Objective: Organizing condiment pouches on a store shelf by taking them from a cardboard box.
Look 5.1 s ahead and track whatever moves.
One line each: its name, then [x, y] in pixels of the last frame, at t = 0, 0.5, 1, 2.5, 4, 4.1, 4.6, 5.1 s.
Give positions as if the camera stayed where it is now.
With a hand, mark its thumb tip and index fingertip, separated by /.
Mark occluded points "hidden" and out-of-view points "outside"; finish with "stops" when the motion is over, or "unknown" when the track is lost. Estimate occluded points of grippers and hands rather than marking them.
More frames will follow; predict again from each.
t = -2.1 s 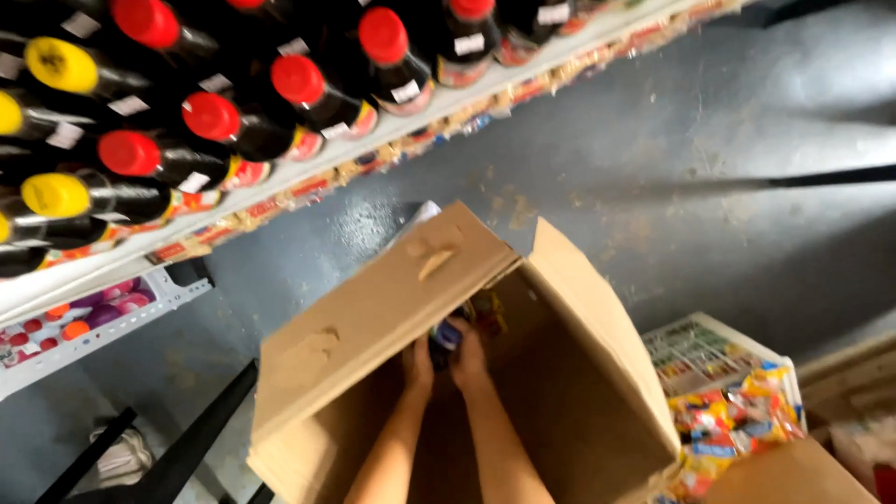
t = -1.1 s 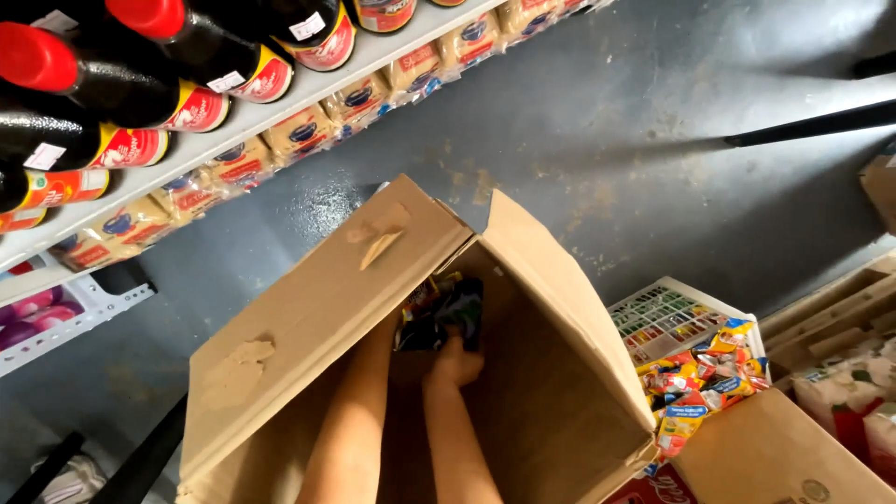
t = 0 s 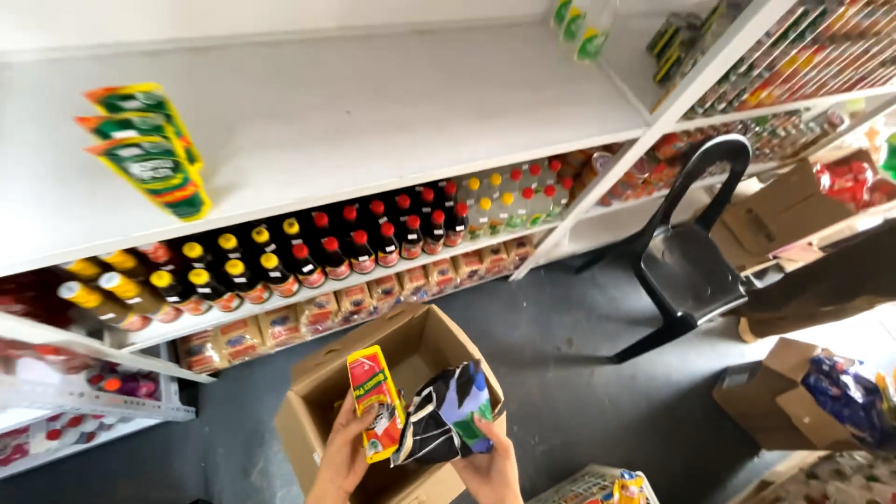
patterned blue, green and black cloth: [448, 414] [528, 413] [462, 455] [334, 373] [379, 442] [399, 426] [343, 344] [353, 427]
red and yellow soy sauce pouch: [375, 403] [404, 453] outside [352, 427] [366, 346] [357, 350] [360, 401] [329, 353]
left hand: [371, 410]/[369, 380] outside/[381, 406] outside/[415, 454] [322, 344]/[360, 334] [345, 353]/[338, 309] [334, 342]/[367, 329] [334, 375]/[367, 358] [292, 365]/[342, 344]
right hand: [477, 424]/[466, 405] [525, 447]/[573, 385] [457, 464]/[462, 413] [357, 424]/[301, 367] [385, 469]/[376, 434] [407, 457]/[393, 422] [369, 387]/[319, 346] [372, 480]/[320, 446]

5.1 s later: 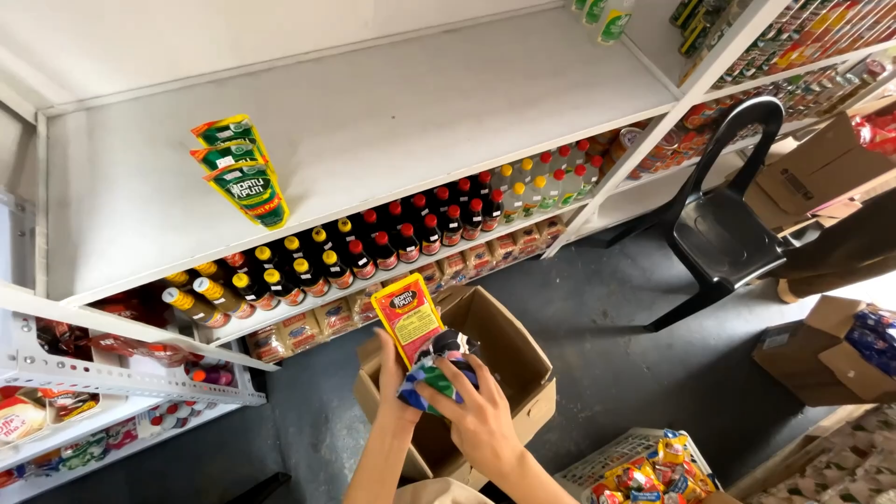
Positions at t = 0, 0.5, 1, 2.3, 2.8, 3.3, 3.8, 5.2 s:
patterned blue, green and black cloth: [441, 372] [459, 381] [434, 398] stops
red and yellow soy sauce pouch: [410, 319] [394, 325] [466, 328] outside outside outside outside outside
left hand: [383, 330]/[419, 312] [398, 328]/[401, 305] [444, 347]/[426, 306] outside outside outside outside outside
right hand: [460, 412]/[420, 386] [441, 410]/[442, 372] [474, 353]/[470, 337] outside outside outside outside outside

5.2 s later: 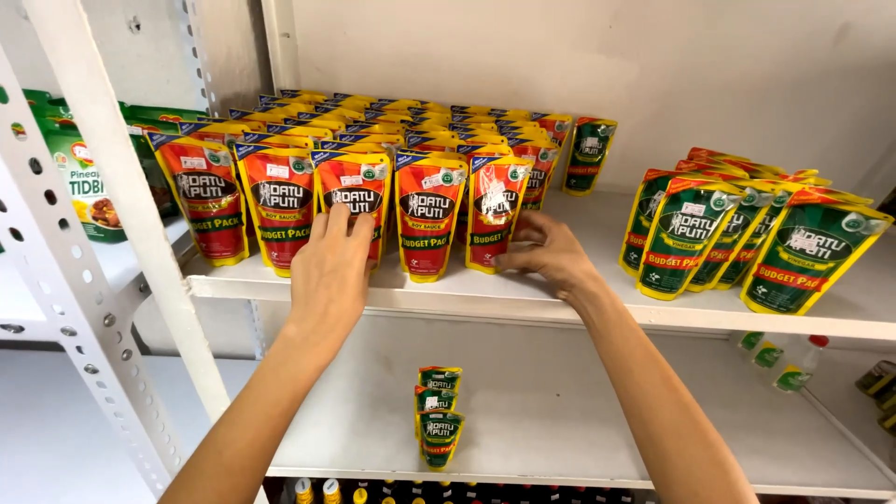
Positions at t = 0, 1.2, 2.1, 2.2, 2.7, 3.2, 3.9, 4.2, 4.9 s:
left hand: [362, 263]/[367, 224] [524, 280]/[491, 269] [530, 276]/[487, 273] [529, 276]/[487, 273] [527, 280]/[490, 278] [528, 494]/[543, 471] outside outside outside
right hand: [504, 258]/[512, 218] [502, 254]/[503, 251] [513, 242]/[506, 242] [514, 243]/[506, 241] [541, 233]/[534, 218] [563, 497]/[559, 485] outside outside outside

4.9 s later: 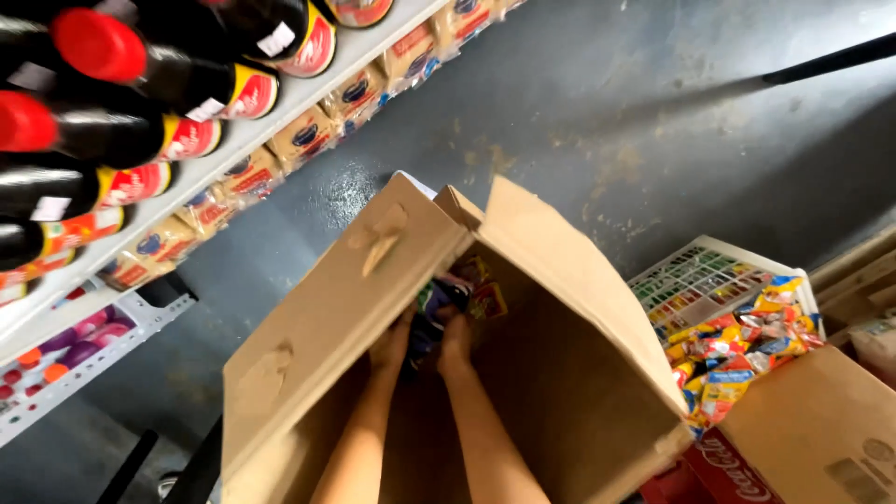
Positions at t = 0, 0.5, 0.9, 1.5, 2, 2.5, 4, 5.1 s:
patterned blue, green and black cloth: [434, 315] [436, 301] [486, 341] [525, 341] [501, 396] outside hidden hidden
red and yellow soy sauce pouch: hidden hidden [441, 277] [472, 334] [398, 408] hidden hidden hidden
left hand: [412, 290]/[374, 276] [446, 310]/[432, 292] [453, 289]/[424, 265] [484, 284]/[486, 270] [425, 427]/[418, 373] unknown
right hand: [443, 311]/[439, 307] [473, 324]/[487, 304] [493, 343]/[510, 340] [551, 353]/[549, 347] outside/[652, 503] unknown

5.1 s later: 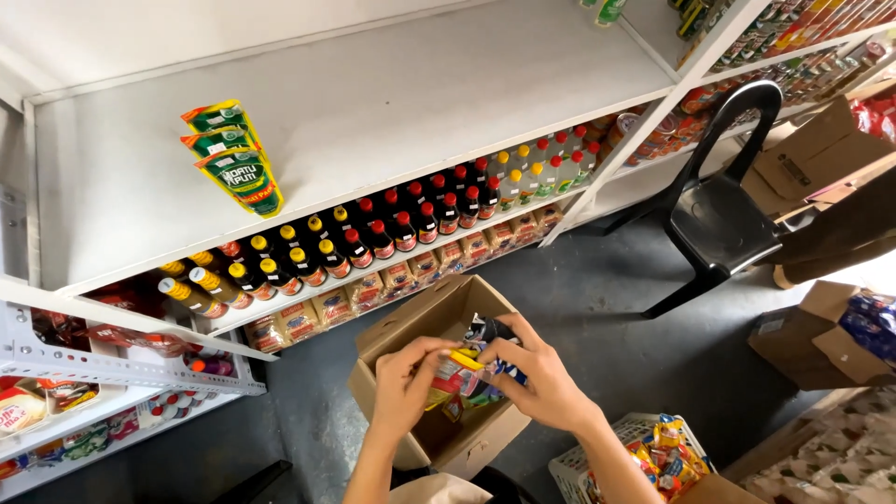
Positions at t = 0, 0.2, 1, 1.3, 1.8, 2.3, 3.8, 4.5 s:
patterned blue, green and black cloth: [497, 357] [507, 359] [514, 382] [488, 389] [472, 381] [460, 417] [479, 380] [474, 360]
red and yellow soy sauce pouch: [456, 372] [456, 389] [471, 371] [471, 343] [458, 345] [450, 341] [422, 320] [453, 319]
left hand: [438, 351]/[453, 344] [449, 364]/[452, 343] [458, 404]/[470, 339] [442, 344]/[439, 330] [415, 336]/[423, 336] [425, 337]/[458, 306] [374, 291]/[405, 255] [452, 325]/[443, 289]
right hand: [492, 380]/[487, 363] [500, 373]/[499, 357] [501, 363]/[495, 337] [502, 350]/[497, 355] [491, 357]/[485, 359] [487, 366]/[470, 368] [474, 373]/[477, 337] [452, 376]/[467, 322]

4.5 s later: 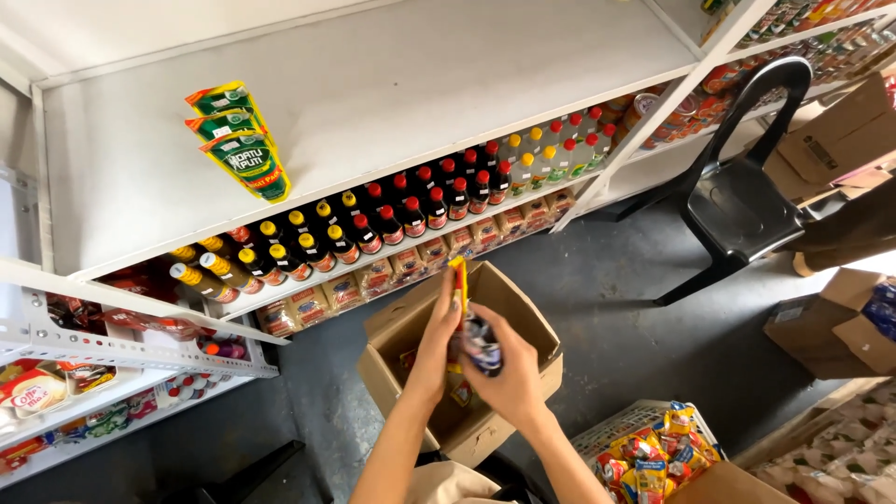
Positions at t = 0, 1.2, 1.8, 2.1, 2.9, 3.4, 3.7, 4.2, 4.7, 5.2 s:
patterned blue, green and black cloth: [479, 343] [441, 364] [426, 396] [426, 396] hidden hidden hidden hidden hidden hidden
red and yellow soy sauce pouch: [458, 301] [408, 291] [426, 316] [436, 310] outside outside outside outside outside outside
left hand: [456, 307]/[447, 270] [383, 281]/[419, 262] [423, 320]/[430, 300] [438, 315]/[440, 281] outside outside outside outside outside outside
right hand: [457, 358]/[472, 304] [452, 407]/[423, 364] [467, 335]/[461, 311] [468, 315]/[461, 308] outside outside outside outside outside outside

